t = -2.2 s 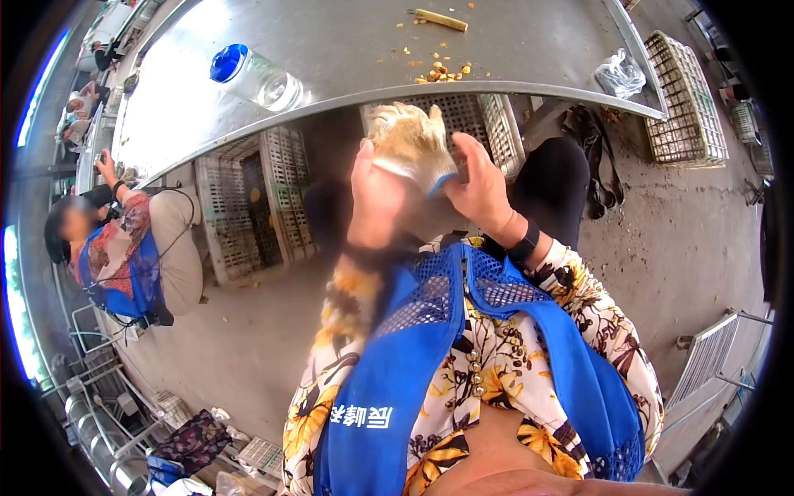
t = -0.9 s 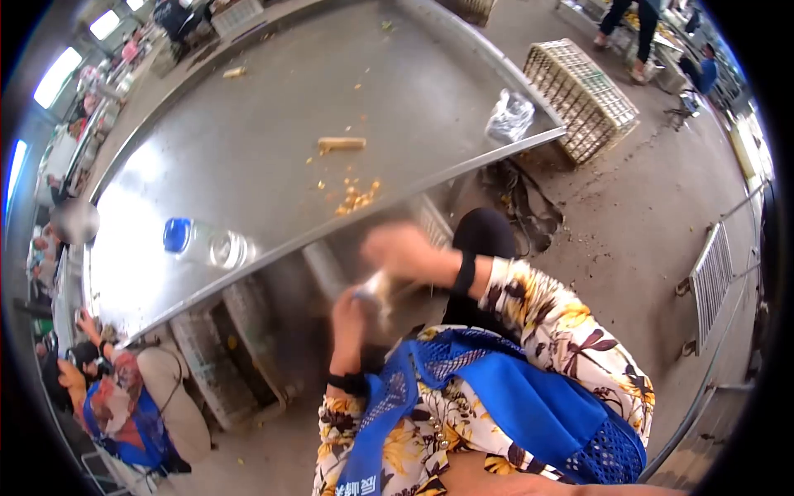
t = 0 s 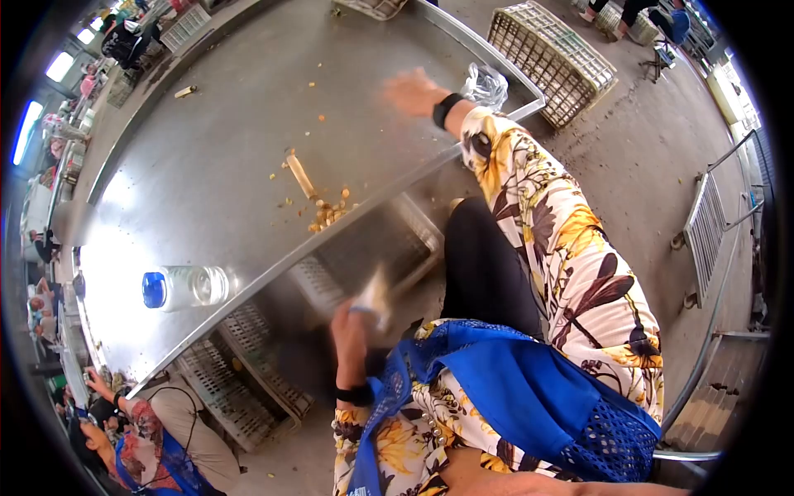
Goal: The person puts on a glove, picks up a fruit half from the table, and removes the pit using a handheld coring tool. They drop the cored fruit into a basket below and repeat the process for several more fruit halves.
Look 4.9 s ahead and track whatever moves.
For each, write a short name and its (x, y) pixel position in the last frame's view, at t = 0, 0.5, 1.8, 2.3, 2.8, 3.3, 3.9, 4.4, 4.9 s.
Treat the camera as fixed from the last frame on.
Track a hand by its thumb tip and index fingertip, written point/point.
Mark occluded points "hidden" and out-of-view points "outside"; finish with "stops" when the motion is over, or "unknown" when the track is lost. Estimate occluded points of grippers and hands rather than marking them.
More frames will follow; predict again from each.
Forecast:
left hand: (356, 310)/(363, 299) (360, 307)/(366, 294) (327, 297)/(324, 284) (351, 312)/(335, 300) (383, 339)/(375, 332) (360, 318)/(365, 307) (320, 305)/(337, 293) (312, 304)/(331, 286) (329, 296)/(351, 270)
right hand: (398, 106)/(390, 97) (458, 104)/(467, 93) (349, 317)/(345, 300) (352, 307)/(353, 304) (355, 299)/(363, 294) (350, 335)/(358, 328) (353, 348)/(358, 341) (343, 364)/(347, 362) (353, 363)/(348, 358)

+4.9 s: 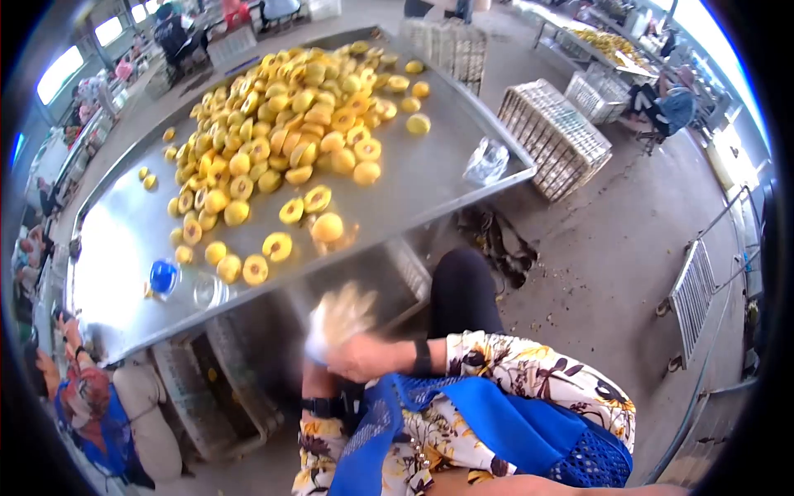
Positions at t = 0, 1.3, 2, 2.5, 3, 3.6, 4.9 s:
left hand: (326, 305)/(350, 288) (319, 313)/(334, 293) (330, 326)/(336, 317) (328, 331)/(325, 316) (341, 334)/(345, 311) (318, 325)/(332, 299) (385, 349)/(381, 322)
right hand: (335, 370)/(332, 365) (337, 382)/(335, 376) (356, 303)/(360, 303) (364, 295)/(368, 297) (366, 296)/(369, 295) (358, 300)/(362, 303) (344, 379)/(345, 376)

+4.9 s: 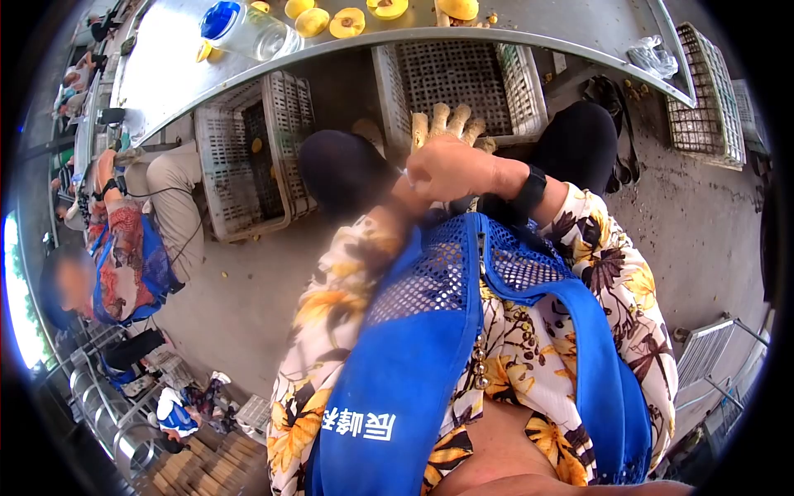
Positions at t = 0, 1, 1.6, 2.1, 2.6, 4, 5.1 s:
clear water bottle with blue lid: (251, 32) (251, 32) (251, 32) (246, 32) (243, 36) (671, 9) (670, 23)
left hand: (484, 167)/(493, 133) (432, 87)/(433, 81) (354, 81)/(401, 71) (185, 207)/(205, 161) (275, 189)/(250, 171) (205, 178)/(238, 147) (231, 164)/(261, 138)
right hand: (420, 182)/(421, 178) (434, 151)/(426, 147) (357, 136)/(351, 127) (230, 20)/(243, 23) (205, 41)/(222, 27) unknown

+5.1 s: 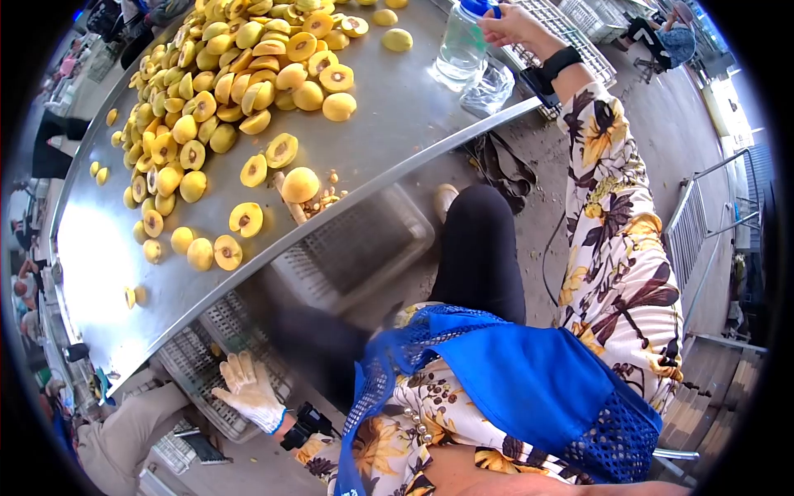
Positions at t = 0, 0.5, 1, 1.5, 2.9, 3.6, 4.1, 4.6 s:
clear water bottle with blue lid: (464, 41) (467, 43) (467, 43) (467, 43) (486, 47) (462, 81) stops
left hand: (215, 391)/(224, 364) (210, 389)/(220, 360) (213, 388)/(225, 361) (215, 374)/(228, 347) (212, 389)/(225, 364) (227, 369)/(226, 370) (263, 382)/(263, 386) (219, 391)/(215, 384)
right hand: (483, 21)/(486, 25) (497, 59)/(509, 46) (511, 110)/(482, 78) (509, 105)/(483, 71) (486, 23)/(487, 0) (380, 229)/(364, 211) (383, 331)/(383, 324) (390, 321)/(389, 324)

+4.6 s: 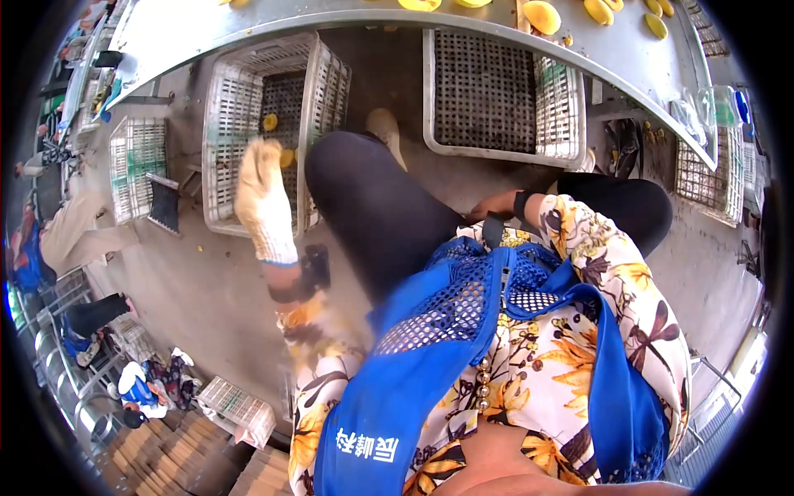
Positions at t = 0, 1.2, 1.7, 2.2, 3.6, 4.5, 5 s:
white slatted plastic crate: (499, 97) (499, 97) (499, 97) (527, 90) (486, 83) (493, 79) (484, 88)
left hand: (272, 148)/(267, 142) (588, 103)/(588, 112) (604, 84)/(576, 87) (565, 162)/(538, 138) (478, 152)/(459, 131) (480, 139)/(463, 123) (475, 144)/(458, 131)
right hand: (480, 221)/(473, 223) (483, 172)/(477, 171) (493, 181)/(484, 178) (592, 202)/(583, 176) (690, 144)/(694, 139) (674, 200)/(674, 194) (614, 125)/(608, 113)

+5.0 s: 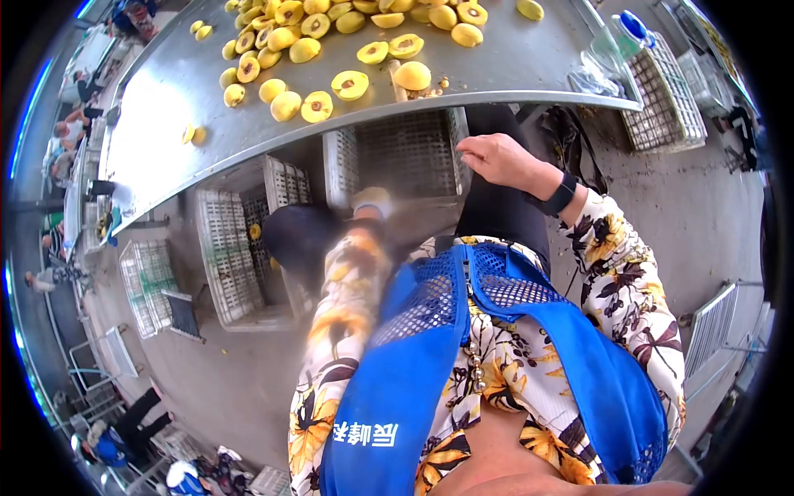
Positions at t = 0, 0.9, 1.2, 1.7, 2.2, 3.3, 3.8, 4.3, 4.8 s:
wooden-handled coring tool: (398, 82) (402, 71) (408, 53) (430, 95) (419, 127) (389, 163) (386, 173) (379, 178) (371, 179)
yellow peach half: (316, 107) (316, 102) (320, 102) (378, 115) (401, 152) (381, 141) (377, 153) (370, 154) (370, 150)
left hand: (395, 208)/(382, 200) (327, 97)/(305, 95) (344, 106)/(323, 88) (389, 120)/(382, 93) (382, 145)/(397, 133) (370, 141)/(371, 134) (354, 134)/(369, 132) (355, 130)/(374, 133) (357, 128)/(368, 124)
right hand: (468, 158)/(463, 149) (403, 84)/(406, 71) (414, 77)/(410, 72) (418, 118)/(419, 123) (410, 150)/(408, 139) (402, 192)/(404, 178) (390, 201)/(390, 197) (389, 210)/(388, 204) (385, 213)/(378, 206)

